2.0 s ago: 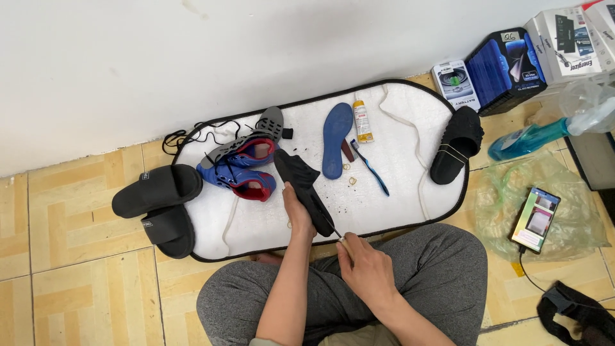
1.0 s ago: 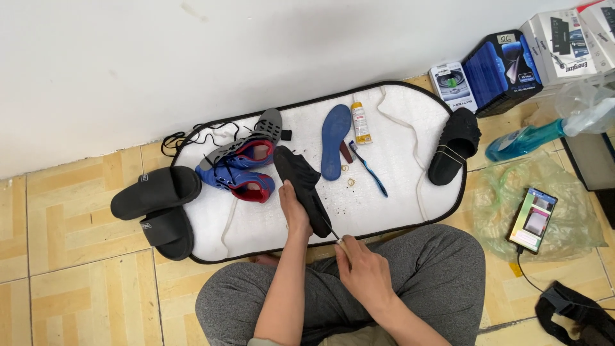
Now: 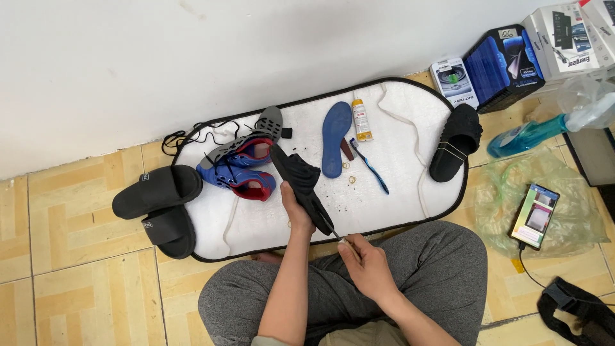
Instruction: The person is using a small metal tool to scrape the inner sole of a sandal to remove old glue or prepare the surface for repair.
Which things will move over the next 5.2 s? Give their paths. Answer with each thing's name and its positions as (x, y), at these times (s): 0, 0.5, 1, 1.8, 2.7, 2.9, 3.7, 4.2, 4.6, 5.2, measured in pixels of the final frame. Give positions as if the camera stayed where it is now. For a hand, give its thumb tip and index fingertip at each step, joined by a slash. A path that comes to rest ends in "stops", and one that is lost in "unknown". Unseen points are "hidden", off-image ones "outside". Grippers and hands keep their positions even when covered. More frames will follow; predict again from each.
left hand: (283, 186)/(299, 180) (279, 183)/(301, 181) (277, 183)/(308, 191) (287, 183)/(314, 192) (283, 184)/(312, 195) (284, 183)/(312, 192) (287, 185)/(309, 185) (286, 186)/(312, 191) (282, 187)/(310, 196) (281, 184)/(312, 197)
right hand: (342, 249)/(342, 244) (351, 252)/(344, 255) (347, 255)/(341, 255) (342, 247)/(336, 250) (337, 245)/(333, 250) (341, 245)/(338, 248) (351, 249)/(348, 256) (351, 251)/(348, 254) (345, 255)/(345, 252) (347, 250)/(342, 257)

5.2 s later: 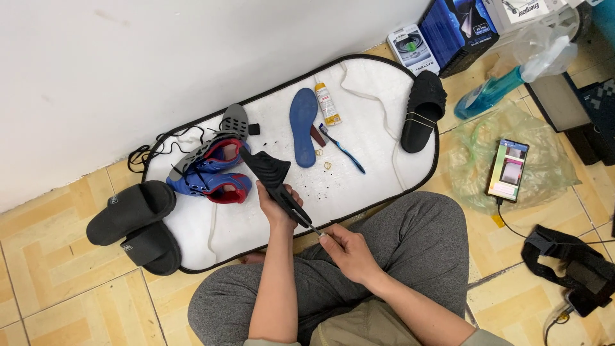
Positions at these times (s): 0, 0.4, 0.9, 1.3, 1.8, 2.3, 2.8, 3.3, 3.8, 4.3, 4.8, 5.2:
black slide sandal: (275, 185) (276, 184) (276, 185) (293, 180) (281, 186) (276, 191) (280, 191) (277, 190) (272, 191) (280, 189) (274, 189) (269, 189)
small metal tool with wooden handle: (318, 232) (319, 235) (322, 239) (301, 236) (334, 228) (322, 247) (313, 239) (307, 233) (309, 239) (312, 235) (316, 228) (314, 228)
left hand: (251, 182)/(285, 190) (255, 183)/(285, 190) (255, 184)/(285, 188) (275, 181)/(301, 185) (269, 184)/(291, 185) (257, 192)/(281, 192) (262, 195)/(278, 184) (258, 192)/(274, 188) (252, 194)/(266, 188) (261, 190)/(276, 187) (258, 191)/(274, 188) (254, 191)/(268, 183)
right hand: (324, 236)/(321, 244) (325, 242)/(323, 247) (329, 246)/(326, 250) (313, 247)/(313, 250) (336, 236)/(336, 232) (331, 261)/(327, 242) (324, 252)/(317, 236) (318, 248)/(309, 230) (319, 258)/(314, 240) (320, 250)/(314, 233) (325, 248)/(322, 225) (323, 246)/(320, 226)

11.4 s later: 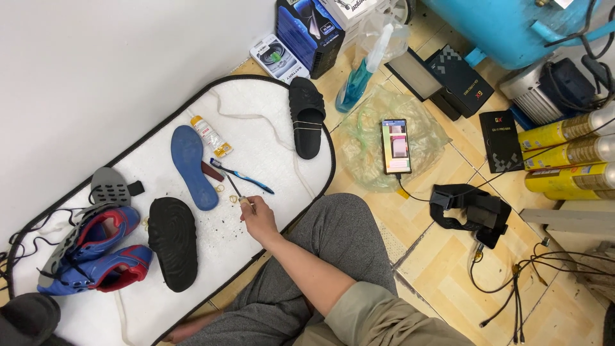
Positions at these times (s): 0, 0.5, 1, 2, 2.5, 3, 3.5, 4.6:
black slide sandal: (173, 243) (173, 243) (173, 243) (173, 243) (159, 239) (175, 251) (166, 236) (121, 268)
small metal tool with wooden handle: (239, 195) (239, 194) (240, 194) (244, 195) (221, 214) (222, 217) (206, 243) (205, 317)
right hand: (245, 204)/(245, 203) (244, 203)/(244, 201) (246, 203)/(247, 201) (249, 202)/(250, 202) (228, 223)/(224, 220) (205, 233)/(218, 237) (189, 272)/(209, 265) (221, 327)/(209, 313)

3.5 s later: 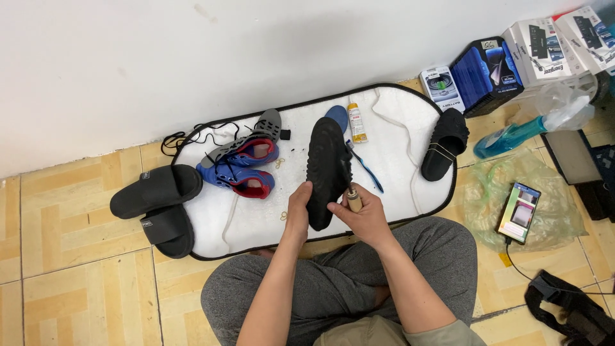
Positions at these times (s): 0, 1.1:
black slide sandal: (327, 171) (283, 178)
small metal tool with wooden handle: (351, 190) (330, 241)
left hand: (310, 182)/(316, 178) (274, 192)/(301, 191)
right hand: (329, 204)/(344, 208) (337, 256)/(336, 239)

